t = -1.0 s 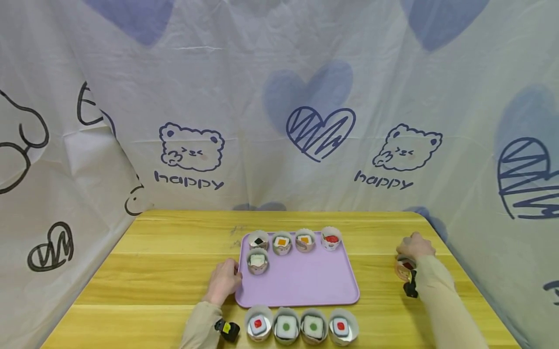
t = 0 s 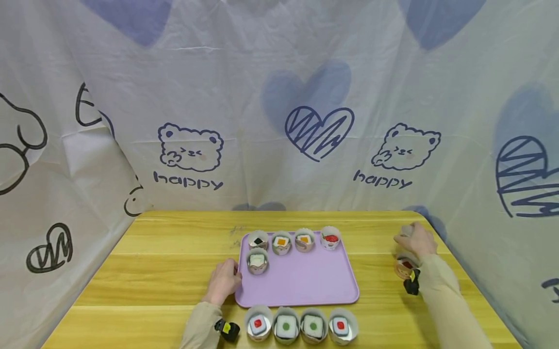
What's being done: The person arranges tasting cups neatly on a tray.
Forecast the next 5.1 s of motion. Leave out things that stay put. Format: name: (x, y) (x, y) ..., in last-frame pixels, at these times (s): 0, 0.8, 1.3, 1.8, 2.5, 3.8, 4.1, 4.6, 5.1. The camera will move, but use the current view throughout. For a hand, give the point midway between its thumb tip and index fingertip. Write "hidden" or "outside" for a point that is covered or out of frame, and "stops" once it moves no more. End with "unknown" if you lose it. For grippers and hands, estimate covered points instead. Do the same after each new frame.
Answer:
tasting cup with small bright red-topped sushi: (406, 234) (397, 226) (388, 228) (373, 236) (355, 242) (312, 246) (304, 248) (292, 250) (287, 251)
right hand: (397, 228) (386, 222) (377, 224) (364, 231) (344, 237) (304, 244) (297, 245) (285, 247) (281, 249)

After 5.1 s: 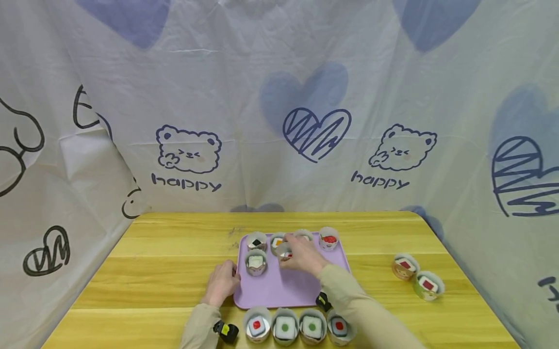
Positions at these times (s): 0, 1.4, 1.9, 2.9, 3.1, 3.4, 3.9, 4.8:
tasting cup with small bright red-topped sushi: (286, 252) (282, 260) stops
right hand: (280, 250) (278, 258) (277, 258) (275, 257) (275, 258) (276, 256) (291, 254) (341, 246)

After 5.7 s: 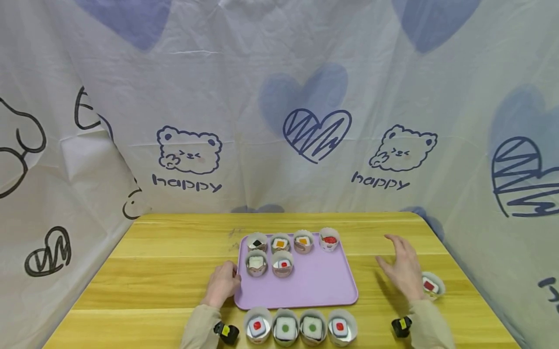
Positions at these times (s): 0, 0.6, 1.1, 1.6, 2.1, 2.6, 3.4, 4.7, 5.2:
orange tasting cup with dark red-topped sushi: hidden hidden hidden hidden hidden hidden hidden (375, 260) (361, 257)
right hand: (374, 242) (381, 241) (381, 244) (382, 246) (385, 251) (385, 257) (387, 258) (362, 254) (347, 255)

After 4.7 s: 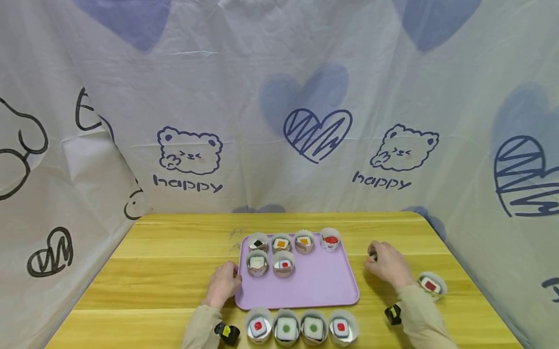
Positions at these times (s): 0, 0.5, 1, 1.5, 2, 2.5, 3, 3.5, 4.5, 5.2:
orange tasting cup with dark red-topped sushi: (376, 260) (362, 258) (346, 259) (333, 258) (325, 258) (317, 259) (312, 260) stops
right hand: (363, 254) (348, 255) (331, 256) (319, 254) (313, 253) (307, 253) (301, 253) stops

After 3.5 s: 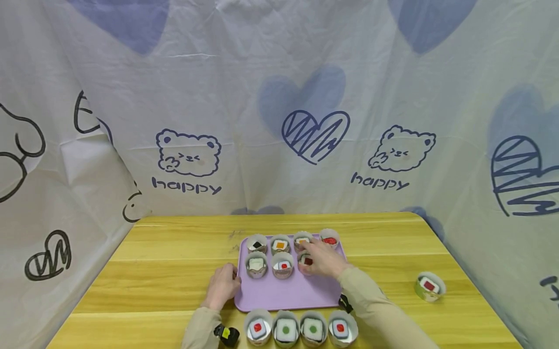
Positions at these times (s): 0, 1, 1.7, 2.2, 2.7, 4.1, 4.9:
right hand: (297, 254) (296, 254) (301, 254) (336, 248) (387, 243) (415, 274) (417, 273)

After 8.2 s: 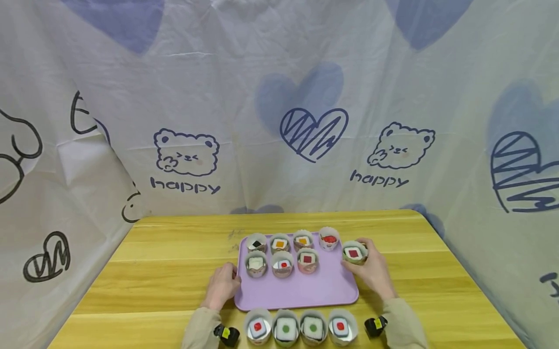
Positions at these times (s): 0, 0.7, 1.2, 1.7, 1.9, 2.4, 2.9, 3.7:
green tasting cup with dark red-topped sushi: (354, 254) (343, 254) (339, 254) (336, 254) (335, 255) stops
right hand: (345, 248) (335, 247) (329, 248) (327, 247) (326, 247) (323, 250) stops

